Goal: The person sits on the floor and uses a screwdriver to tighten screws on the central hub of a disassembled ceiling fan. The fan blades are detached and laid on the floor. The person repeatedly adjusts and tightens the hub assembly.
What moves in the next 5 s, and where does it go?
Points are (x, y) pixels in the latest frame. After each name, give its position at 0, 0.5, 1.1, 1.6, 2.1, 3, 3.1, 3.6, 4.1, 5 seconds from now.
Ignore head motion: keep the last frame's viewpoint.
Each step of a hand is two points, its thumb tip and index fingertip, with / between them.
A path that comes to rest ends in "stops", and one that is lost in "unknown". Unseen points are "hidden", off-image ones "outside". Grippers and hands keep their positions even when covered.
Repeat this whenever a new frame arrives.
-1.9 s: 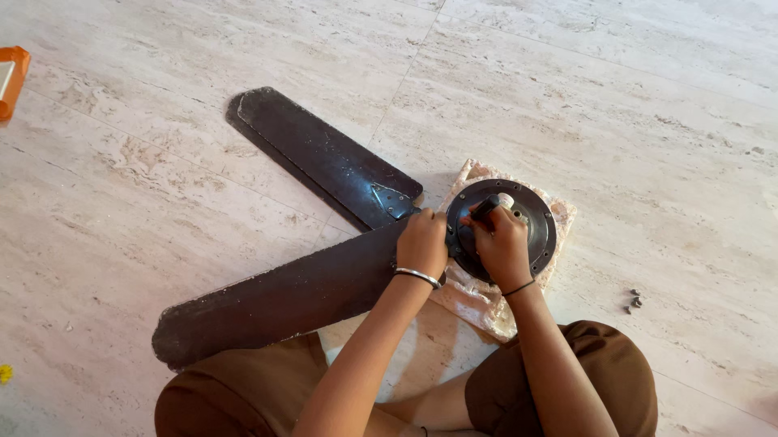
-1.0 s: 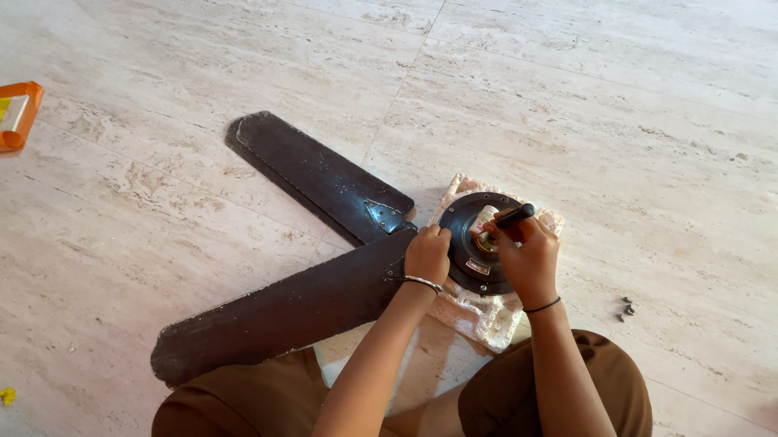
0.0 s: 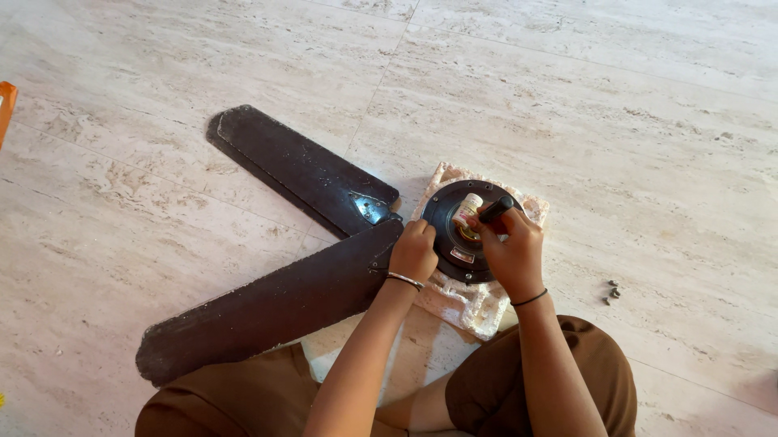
left hand: (427, 242)/(431, 239) (427, 242)/(431, 237) (420, 237)/(428, 230) (422, 237)/(428, 232) (432, 232)/(426, 234) (428, 230)/(429, 221) (428, 231)/(429, 219) (430, 231)/(429, 218) (429, 233)/(428, 214) (421, 244)/(418, 216)
right hand: (477, 220)/(482, 210) (477, 224)/(480, 215) (481, 229)/(486, 220) (478, 228)/(483, 217) (480, 226)/(485, 218) (486, 226)/(492, 217) (485, 226)/(493, 218) (485, 225)/(495, 218) (484, 226)/(492, 220) (484, 209)/(491, 192)

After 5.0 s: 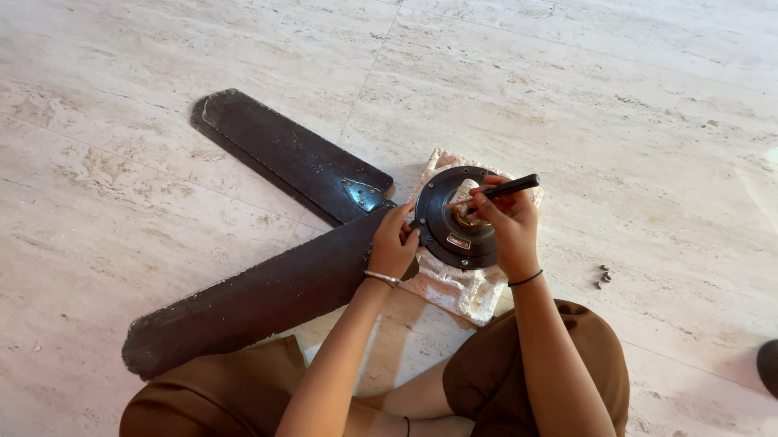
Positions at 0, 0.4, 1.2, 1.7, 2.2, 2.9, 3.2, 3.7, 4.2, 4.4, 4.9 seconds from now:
black-handled screwdriver: (498, 192) (476, 198) (445, 206) (445, 206) (433, 217) (422, 215) stops
left hand: (416, 232)/(413, 204) (384, 262)/(380, 250) (392, 261)/(391, 248) stops
right hand: (482, 196)/(487, 178) (461, 197)/(457, 193) (448, 212)/(447, 189) (448, 212)/(446, 191) (445, 207)/(431, 183) (428, 208)/(420, 192) (426, 210)/(423, 194) (433, 208)/(432, 196) (428, 214)/(426, 196) (429, 210)/(432, 195) (429, 215)/(425, 197)

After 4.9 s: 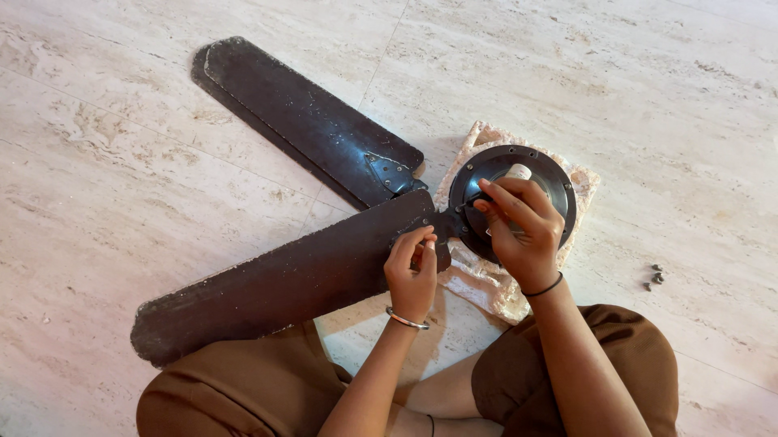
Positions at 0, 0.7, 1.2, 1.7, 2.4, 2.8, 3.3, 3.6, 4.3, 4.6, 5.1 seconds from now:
left hand: (430, 242)/(433, 230) (430, 241)/(429, 226) (429, 243)/(429, 226) (429, 243)/(429, 226) (431, 244)/(432, 229) (441, 240)/(439, 225) (477, 175)/(489, 187) (463, 147)/(472, 189) (448, 177)/(461, 200) (422, 161)/(442, 186) (424, 163)/(443, 190)
right hand: (483, 200)/(483, 180) (492, 195)/(493, 181) (481, 198)/(490, 182) (476, 200)/(485, 176) (500, 204)/(482, 187) (500, 209)/(485, 188) (503, 202)/(494, 189) (685, 200)/(685, 191) (612, 184)/(609, 180) (609, 187)/(607, 183) (593, 187)/(592, 181)

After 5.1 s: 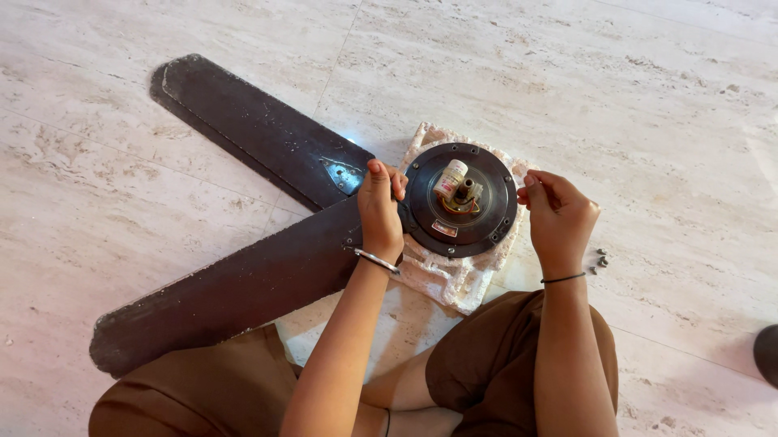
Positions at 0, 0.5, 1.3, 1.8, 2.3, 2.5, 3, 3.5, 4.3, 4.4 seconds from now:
left hand: (370, 163)/(393, 188) (381, 163)/(401, 186) (377, 172)/(406, 188) (390, 150)/(401, 188) (379, 141)/(386, 182) (367, 150)/(387, 182) (404, 156)/(424, 186) (393, 152)/(410, 186) (480, 290)/(448, 296) (431, 309)/(404, 324)
right hand: (530, 178)/(530, 173) (520, 180)/(518, 175) (535, 172)/(535, 167) (536, 172)/(534, 169) (541, 181)/(539, 179) (512, 206)/(520, 216) (503, 214)/(522, 212) (497, 231)/(516, 217) (500, 222)/(507, 232) (501, 220)/(510, 235)

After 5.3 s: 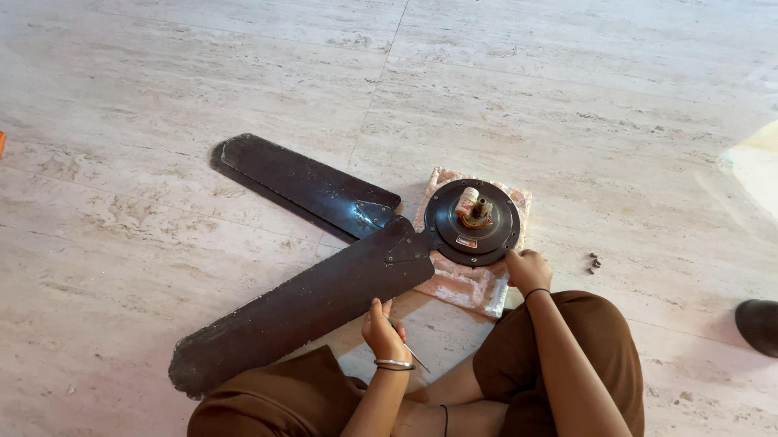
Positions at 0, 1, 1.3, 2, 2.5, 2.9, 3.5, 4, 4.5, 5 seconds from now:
black-handled screwdriver: (411, 353) (431, 317) (438, 312) (394, 271) (377, 264) (340, 250) (334, 210) (311, 230) (318, 262) (317, 318)
round black fan motor hub: (472, 222) (463, 226) (468, 224) (467, 220) (462, 226) (468, 229) (468, 231) (474, 231) (471, 228) (463, 236)
white foam packing block: (472, 251) (456, 246) (459, 239) (454, 224) (449, 231) (455, 234) (455, 234) (462, 235) (459, 232) (456, 241)
dark brown fan blade: (304, 303) (291, 227) (295, 226) (359, 127) (383, 115) (390, 112) (388, 113) (396, 114) (395, 117) (445, 107)
dark brown fan blade: (310, 185) (310, 185) (310, 185) (310, 185) (310, 185) (310, 185) (291, 160) (286, 169) (291, 204) (295, 238)
left hand: (374, 301)/(387, 300) (454, 319)/(430, 304) (455, 313)/(427, 300) (394, 270)/(389, 248) (377, 260)/(371, 251) (369, 206)/(359, 195) (364, 193)/(358, 177) (342, 212)/(341, 201) (353, 246)/(351, 237) (351, 294)/(349, 283)
right hand: (514, 252)/(511, 268) (523, 223)/(535, 213) (522, 215)/(524, 215) (511, 250)/(516, 268) (494, 267)/(503, 286) (499, 270)/(509, 288) (500, 277)/(511, 291) (503, 279)/(508, 289) (500, 274)/(506, 280) (475, 290)/(486, 306)

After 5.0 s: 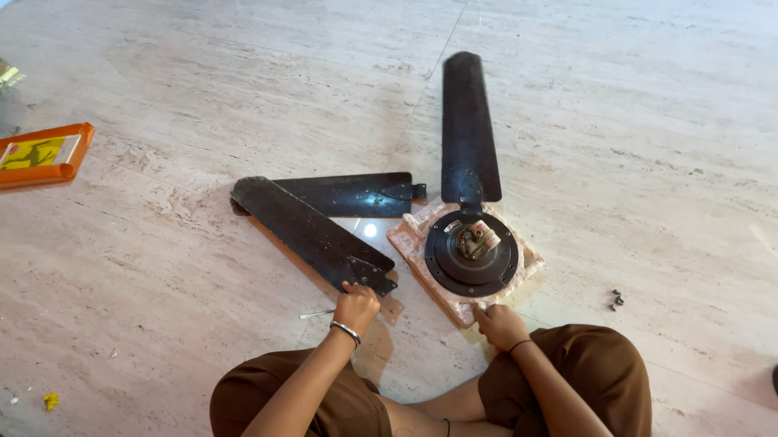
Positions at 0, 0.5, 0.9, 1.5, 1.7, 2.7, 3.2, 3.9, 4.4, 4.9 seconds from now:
black-handled screwdriver: (323, 312) (334, 327) (350, 329) (340, 331) (341, 328) (344, 333) (349, 333) (397, 317) (462, 283) (497, 262)
dark brown fan blade: (314, 234) (323, 242) (334, 244) (332, 264) (324, 299) (310, 296) (309, 296) (304, 294) (313, 297) (310, 301)
left hand: (358, 295)/(358, 284) (368, 295)/(372, 293) (388, 307)/(389, 304) (382, 315)/(385, 298) (380, 320)/(392, 289) (375, 310)/(380, 280) (386, 307)/(384, 287) (385, 304)/(387, 298) (354, 308)/(358, 310) (347, 310)/(345, 307)
right hand: (476, 307)/(487, 325) (453, 310)/(463, 335) (417, 303)/(413, 305) (439, 274)/(433, 283) (445, 270)/(435, 282) (408, 311)/(426, 268) (404, 312)/(429, 273) (404, 329)/(396, 307) (457, 285)/(452, 278) (491, 266)/(492, 255)

